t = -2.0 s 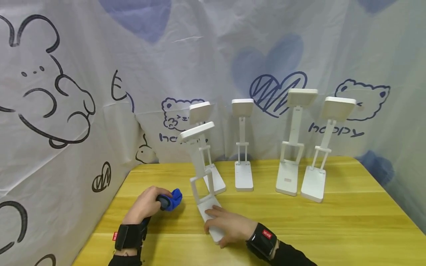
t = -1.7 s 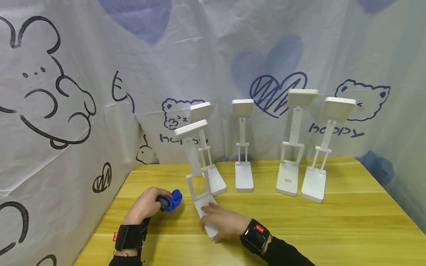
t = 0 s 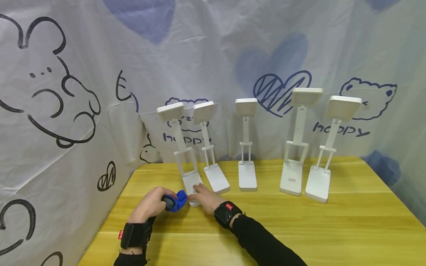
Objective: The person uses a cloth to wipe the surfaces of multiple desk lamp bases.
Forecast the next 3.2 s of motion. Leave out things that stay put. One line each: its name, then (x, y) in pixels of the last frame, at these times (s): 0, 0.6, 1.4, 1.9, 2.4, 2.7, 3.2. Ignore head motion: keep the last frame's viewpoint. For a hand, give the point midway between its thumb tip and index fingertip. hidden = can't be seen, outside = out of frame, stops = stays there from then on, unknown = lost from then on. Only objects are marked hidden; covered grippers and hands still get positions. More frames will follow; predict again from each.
white folding desk lamp with narrow frame: (208, 147) (208, 147) (208, 147) (208, 147) (208, 148) (211, 151) (212, 155)
blue cleaning cloth with dark handle: (176, 202) (183, 207) (205, 218) stops
left hand: (172, 197) (178, 201) (198, 211) (202, 213) stops
right hand: (196, 196) (199, 192) (207, 183) (208, 183) (209, 184) (211, 187) (213, 192)

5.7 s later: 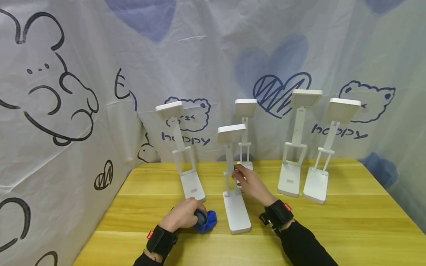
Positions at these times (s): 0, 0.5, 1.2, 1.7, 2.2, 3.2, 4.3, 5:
white folding desk lamp with narrow frame: (231, 172) (242, 172) (246, 172) stops
blue cleaning cloth with dark handle: hidden (206, 220) (210, 217) (215, 212) (228, 204) (249, 203) (251, 215) (241, 213)
right hand: (230, 170) (240, 170) (245, 170) stops

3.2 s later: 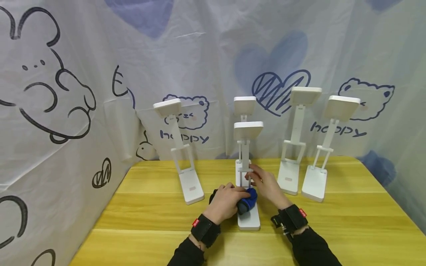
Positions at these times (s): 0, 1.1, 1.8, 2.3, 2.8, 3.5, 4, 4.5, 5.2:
blue cleaning cloth with dark handle: (248, 201) (250, 213) (240, 211) (244, 203) (249, 201) (252, 209) (249, 220) (239, 216) (242, 200)
left hand: (242, 195) (243, 207) (234, 205) (236, 197) (243, 196) (246, 204) (241, 213) (232, 207) (235, 195)

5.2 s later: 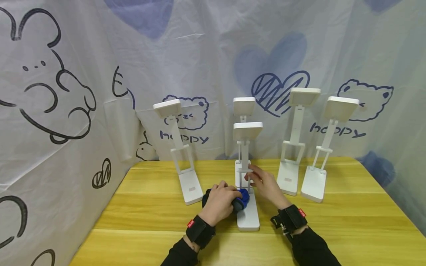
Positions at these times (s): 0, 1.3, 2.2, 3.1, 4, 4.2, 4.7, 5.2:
blue cleaning cloth with dark handle: (242, 200) (252, 217) (240, 208) (251, 204) (248, 220) (243, 219) (238, 205) (247, 201)
left hand: (234, 195) (244, 209) (233, 201) (245, 198) (241, 212) (237, 211) (231, 199) (239, 197)

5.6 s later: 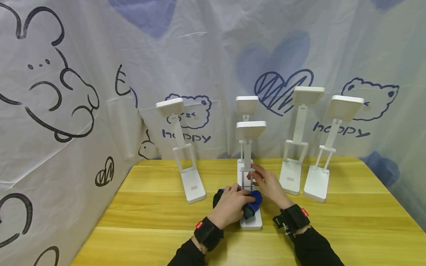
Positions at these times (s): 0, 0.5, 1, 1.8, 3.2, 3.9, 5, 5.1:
white folding desk lamp with narrow frame: (248, 169) (248, 170) (248, 170) (248, 170) (246, 171) (231, 171) (222, 161) (221, 159)
blue cleaning cloth with dark handle: (253, 203) (254, 212) (246, 218) (222, 215) (207, 214) stops
left hand: (246, 199) (247, 206) (239, 212) (216, 208) (201, 207) stops
right hand: (247, 168) (246, 168) (247, 168) (247, 167) (237, 213) (229, 215) (220, 201) (220, 199)

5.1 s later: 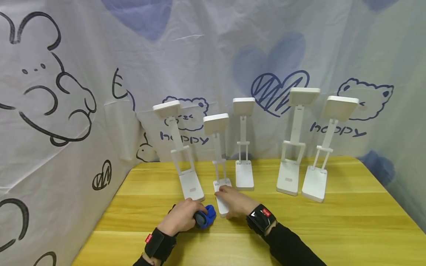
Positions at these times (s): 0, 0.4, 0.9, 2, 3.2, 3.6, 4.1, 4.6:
white folding desk lamp with narrow frame: (219, 161) (216, 156) (213, 149) stops
right hand: (218, 201) (217, 194) (213, 186) (213, 183) (232, 174) stops

